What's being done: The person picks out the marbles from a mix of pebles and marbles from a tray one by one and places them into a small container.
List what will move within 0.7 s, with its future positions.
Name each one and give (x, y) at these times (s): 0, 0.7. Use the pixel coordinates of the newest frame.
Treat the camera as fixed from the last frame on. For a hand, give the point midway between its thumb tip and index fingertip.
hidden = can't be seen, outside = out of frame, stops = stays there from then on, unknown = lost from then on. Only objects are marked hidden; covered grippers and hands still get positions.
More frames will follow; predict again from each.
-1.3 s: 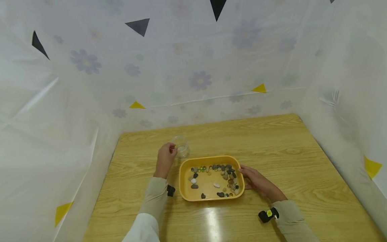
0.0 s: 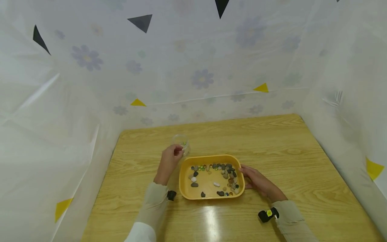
left hand: (185, 150) (192, 162)

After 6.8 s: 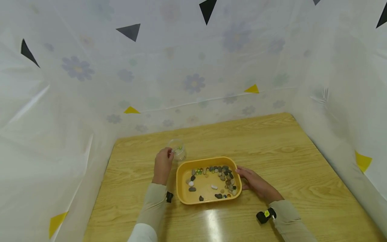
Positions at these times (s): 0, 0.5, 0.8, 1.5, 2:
dark green glass marble: (171, 153) (172, 152) (183, 156) hidden hidden
left hand: (175, 151) (175, 151) (177, 150) (185, 154) (190, 162)

